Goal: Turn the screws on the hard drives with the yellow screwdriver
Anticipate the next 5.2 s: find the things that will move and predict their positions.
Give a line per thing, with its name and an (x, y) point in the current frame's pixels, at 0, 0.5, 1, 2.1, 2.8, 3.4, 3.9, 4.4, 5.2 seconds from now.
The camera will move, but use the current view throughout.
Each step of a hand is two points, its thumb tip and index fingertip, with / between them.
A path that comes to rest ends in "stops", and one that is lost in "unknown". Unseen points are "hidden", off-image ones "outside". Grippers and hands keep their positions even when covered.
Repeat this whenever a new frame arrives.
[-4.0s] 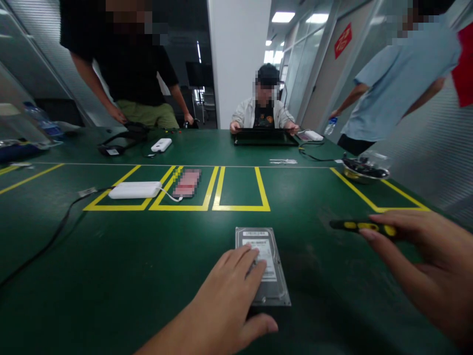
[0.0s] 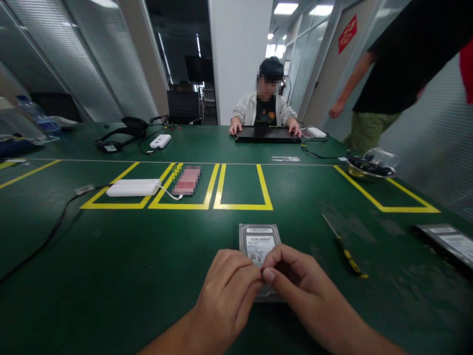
yellow and black screwdriver: (346, 251) (346, 251) (346, 251) (341, 239) (334, 233) (331, 236) (329, 234) (336, 218) (262, 273)
left hand: (256, 279)/(265, 279) (269, 291)/(277, 294) (246, 289)/(260, 273) (246, 257)/(246, 265) (242, 286)/(246, 291) (241, 296)/(248, 303) (241, 298)/(249, 304) (239, 299)/(245, 304) (242, 302)/(242, 300)
right hand: (263, 268)/(266, 279) (269, 285)/(276, 296) (274, 296)/(257, 278) (344, 254)/(339, 244) (338, 246)/(334, 242) (337, 247)/(332, 242) (335, 244)/(329, 239) (355, 218)/(353, 201) (272, 274)/(271, 247)

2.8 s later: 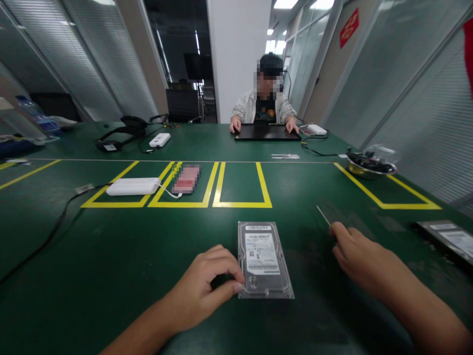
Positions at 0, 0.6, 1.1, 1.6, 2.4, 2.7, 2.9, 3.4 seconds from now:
yellow and black screwdriver: (333, 230) (330, 233) (328, 231) (331, 215) (249, 270) (244, 270) (243, 269) hidden
left hand: (240, 282)/(244, 287) (239, 293)/(246, 299) (239, 294)/(247, 301) (237, 295)/(242, 300) (240, 299)/(240, 297) stops
right hand: (337, 243)/(333, 239) (335, 244)/(331, 239) (334, 241)/(328, 236) (353, 214)/(351, 198) (268, 271)/(266, 243) (262, 271)/(260, 245) (264, 272)/(261, 246) (255, 303)/(250, 275)

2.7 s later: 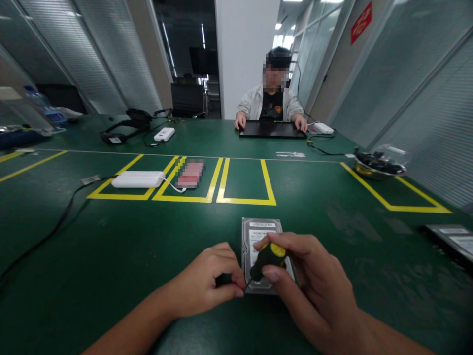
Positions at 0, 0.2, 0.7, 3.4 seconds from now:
yellow and black screwdriver: (264, 263) (263, 263) (259, 279) (257, 289)
right hand: (271, 267)/(270, 240) (272, 268)/(271, 242) (265, 298)/(261, 270) (264, 300)/(248, 278)

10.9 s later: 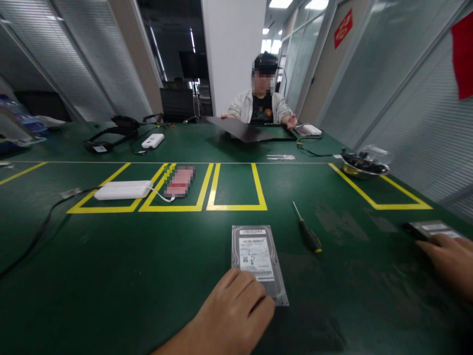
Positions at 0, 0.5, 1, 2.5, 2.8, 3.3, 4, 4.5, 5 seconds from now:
left hand: (269, 305)/(268, 309) (273, 307)/(271, 309) (281, 312)/(279, 308) (277, 297)/(277, 304) (280, 298)/(278, 304) (286, 300)/(278, 308) (286, 301)/(282, 312) (287, 295)/(280, 300) (291, 293)/(283, 304)

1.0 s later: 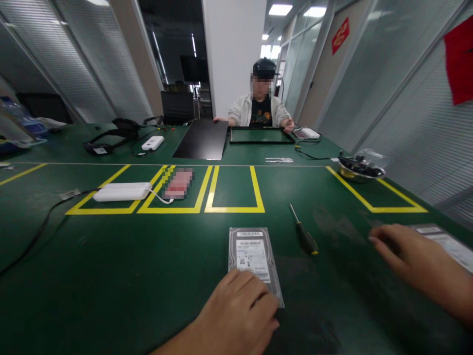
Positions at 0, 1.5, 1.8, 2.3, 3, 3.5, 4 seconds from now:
left hand: (275, 313)/(274, 309) (271, 298)/(272, 305) (275, 299)/(273, 305) (280, 301)/(273, 309) (281, 303)/(277, 314) (282, 296)/(275, 301) (286, 294)/(279, 306)
right hand: (359, 241)/(359, 243) (303, 242)/(302, 229) (305, 240)/(301, 227) (301, 235)/(300, 228) (304, 239)/(298, 227) (304, 242)/(297, 228) (303, 244)/(297, 229)

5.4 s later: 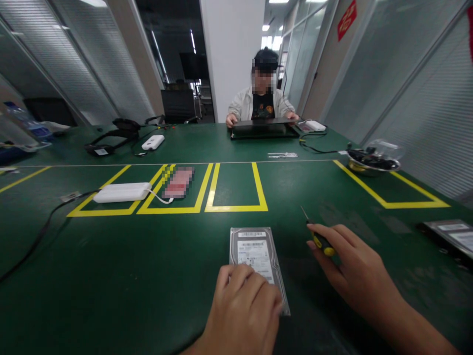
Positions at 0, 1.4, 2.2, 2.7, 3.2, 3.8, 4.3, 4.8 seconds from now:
yellow and black screwdriver: (317, 238) (317, 240) (322, 237) (343, 257) (377, 290) (354, 294) (342, 297) (349, 310)
left hand: (276, 300)/(278, 306) (291, 304)/(285, 318) (289, 304)/(283, 315) (291, 312)/(285, 318) (286, 315)/(285, 316) stops

